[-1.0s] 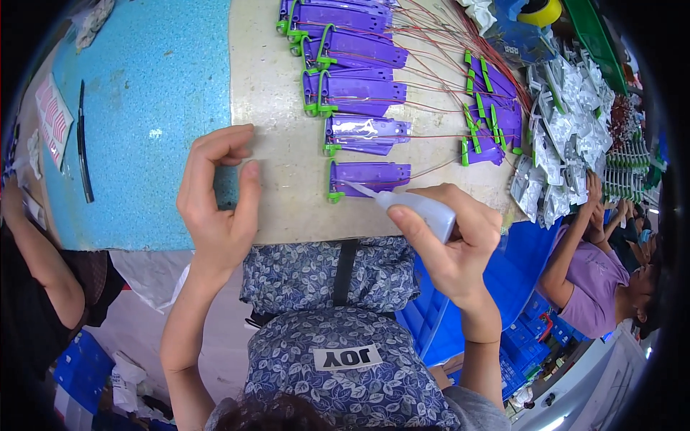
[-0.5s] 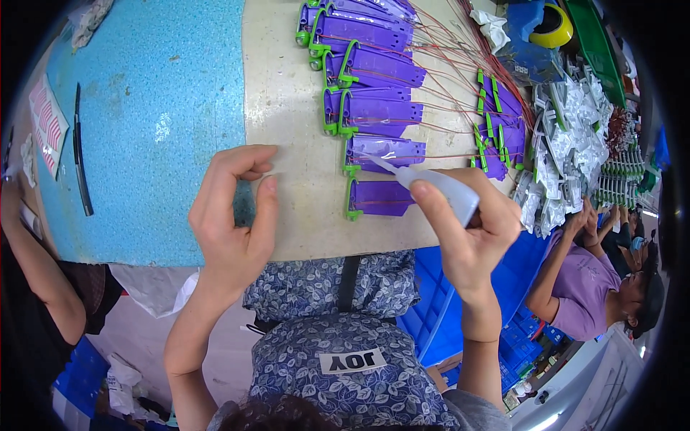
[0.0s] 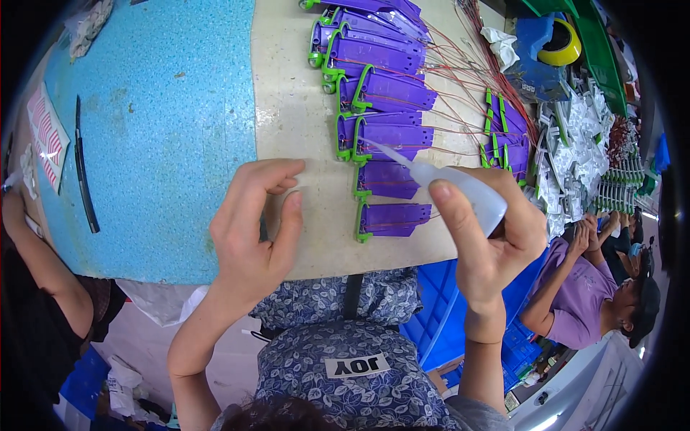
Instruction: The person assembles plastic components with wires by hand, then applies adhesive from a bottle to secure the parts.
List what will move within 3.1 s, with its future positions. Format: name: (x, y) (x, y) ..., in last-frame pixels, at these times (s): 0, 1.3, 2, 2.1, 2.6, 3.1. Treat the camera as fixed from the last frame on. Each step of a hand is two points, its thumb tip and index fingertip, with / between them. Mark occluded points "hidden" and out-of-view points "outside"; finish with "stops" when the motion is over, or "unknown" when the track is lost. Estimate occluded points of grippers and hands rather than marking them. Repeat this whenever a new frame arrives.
translucent glue bottle: (461, 194) (474, 129) (487, 116) (463, 101) (479, 112) (447, 83)
purple plastic part with green clip: (395, 92) (395, 92) (413, 102) (405, 100) stops
purple plastic part with green clip: (373, 55) (373, 55) (405, 69) (403, 66) (403, 66) (400, 61)
purple plastic part with green clip: (357, 38) (357, 38) (357, 38) (357, 38) (390, 48) (386, 44)
left hand: (291, 192)/(298, 167) (289, 174)/(298, 142) (327, 138)/(369, 101) (313, 145)/(356, 110) (300, 144)/(339, 103) (251, 109)/(286, 72)
right hand: (426, 187)/(446, 177) (439, 117)/(447, 114) (462, 99)/(471, 99) (435, 87)/(450, 88) (435, 104)/(451, 99) (408, 67)/(422, 74)

